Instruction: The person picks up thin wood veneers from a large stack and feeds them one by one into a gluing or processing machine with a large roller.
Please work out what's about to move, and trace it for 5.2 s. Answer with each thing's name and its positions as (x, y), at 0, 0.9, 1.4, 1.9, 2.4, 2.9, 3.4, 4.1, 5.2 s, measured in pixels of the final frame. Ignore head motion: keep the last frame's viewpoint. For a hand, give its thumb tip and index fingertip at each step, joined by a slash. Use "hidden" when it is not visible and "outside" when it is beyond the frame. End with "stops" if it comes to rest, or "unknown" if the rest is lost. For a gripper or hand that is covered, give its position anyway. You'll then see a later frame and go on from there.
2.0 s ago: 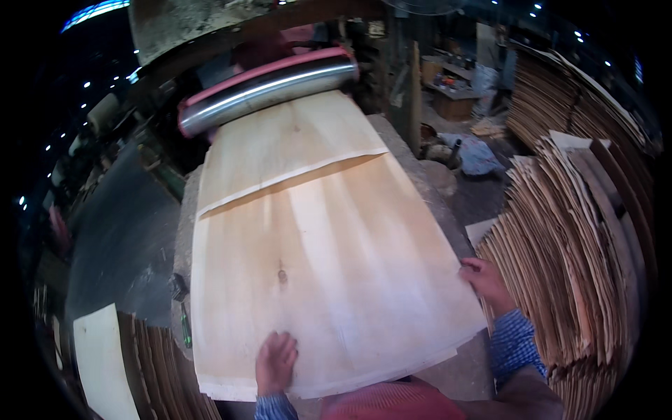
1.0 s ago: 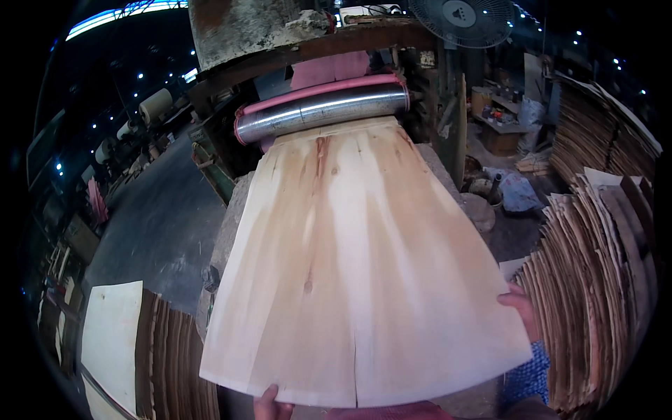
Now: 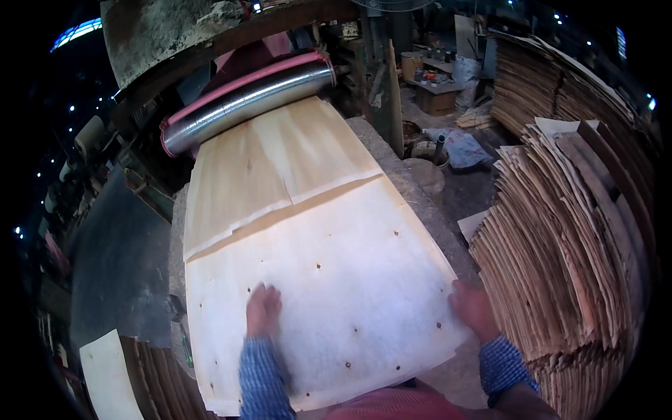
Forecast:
pale veneer sheet with small knots: (320, 283) (290, 259) (223, 262) (256, 185) (219, 167) (219, 167) (219, 167) hidden hidden
pale veneer sheet with dark knots and cracks: hidden hidden (335, 365) (316, 310) (301, 278) (296, 264) (265, 265) (259, 185) (250, 132)
pale veneer sheet with scattered knots: hidden hidden hidden hidden hidden hidden hidden (313, 317) (289, 286)
left hand: (262, 289)/(264, 283) (276, 385)/(282, 376) (237, 357)/(236, 343) (240, 254)/(246, 251) (269, 379)/(279, 368) (248, 384)/(255, 367) (267, 399)/(256, 383) (244, 261)/(249, 259) (267, 385)/(271, 374)
right hand: (454, 298)/(459, 283) (454, 272)/(436, 260) (448, 201)/(425, 200) (447, 304)/(451, 288) (449, 281)/(454, 270) (455, 263)/(438, 256) (469, 240)/(445, 228) (449, 300)/(454, 283) (458, 262)/(440, 259)

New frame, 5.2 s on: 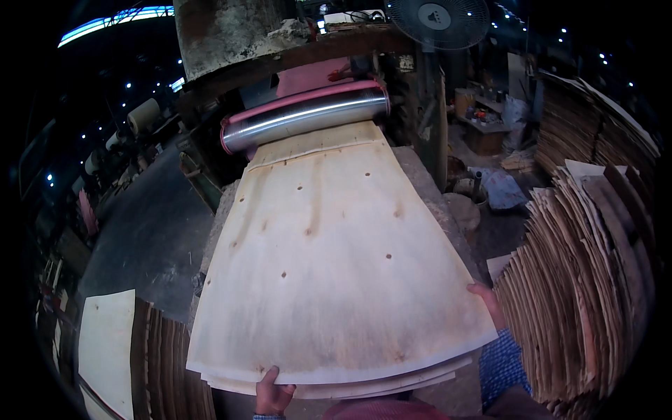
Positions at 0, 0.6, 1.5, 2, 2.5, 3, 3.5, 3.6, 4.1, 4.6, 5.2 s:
pale veneer sheet with scattered knots: (331, 252) (308, 205) (312, 151) (312, 151) (312, 151) hidden hidden hidden hidden hidden hidden
veneer sheet with gray streaks: hidden (337, 340) (325, 266) (323, 243) (327, 228) (315, 197) (313, 168) (313, 168) (313, 168) (313, 168) hidden
pale veneer sheet with round knots: hidden hidden hidden hidden hidden (345, 329) (330, 287) (331, 278) (323, 252) (320, 241) (324, 196)
left hand: (272, 369)/(279, 360) (247, 310)/(249, 305) (268, 364)/(292, 361) (255, 351)/(275, 344) (265, 362)/(273, 353) (281, 263)/(285, 261) (285, 327)/(296, 323) (273, 358)/(291, 354) (266, 362)/(278, 353) (265, 375)/(275, 368) (274, 263)/(282, 264)
right hand: (476, 287)/(461, 283) (463, 254)/(459, 245) (446, 302)/(438, 294) (460, 304)/(453, 296) (496, 275)/(482, 270) (449, 332)/(455, 316) (463, 316)/(466, 309) (455, 304)/(450, 299) (468, 297)/(458, 292) (480, 281)/(464, 275) (450, 331)/(456, 316)

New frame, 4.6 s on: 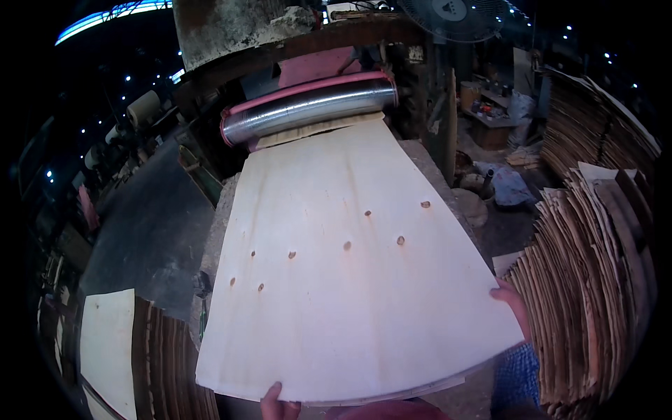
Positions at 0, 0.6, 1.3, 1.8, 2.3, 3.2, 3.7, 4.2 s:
pale veneer sheet with round knots: (336, 247) (336, 193) (320, 130) (320, 130) (320, 130) hidden hidden hidden
veneer sheet with round knots and tan stripes: hidden (357, 322) (332, 276) (333, 259) (325, 235) (320, 140) stops
pale veneer sheet with many brown knots: hidden hidden hidden hidden (346, 387) (342, 293) (347, 267) (341, 262)
left hand: (271, 378)/(281, 370) (280, 261)/(288, 261) (303, 393)/(324, 393) (281, 376)/(291, 367) (260, 357)/(271, 349) (300, 310)/(311, 306) (262, 385)/(281, 375) (281, 395)/(291, 388)
right hand: (497, 287)/(480, 279) (460, 334)/(467, 318) (464, 281)/(454, 275) (485, 301)/(476, 294) (490, 262)/(475, 256) (472, 320)/(476, 311) (486, 289)/(471, 282) (479, 311)/(469, 305)

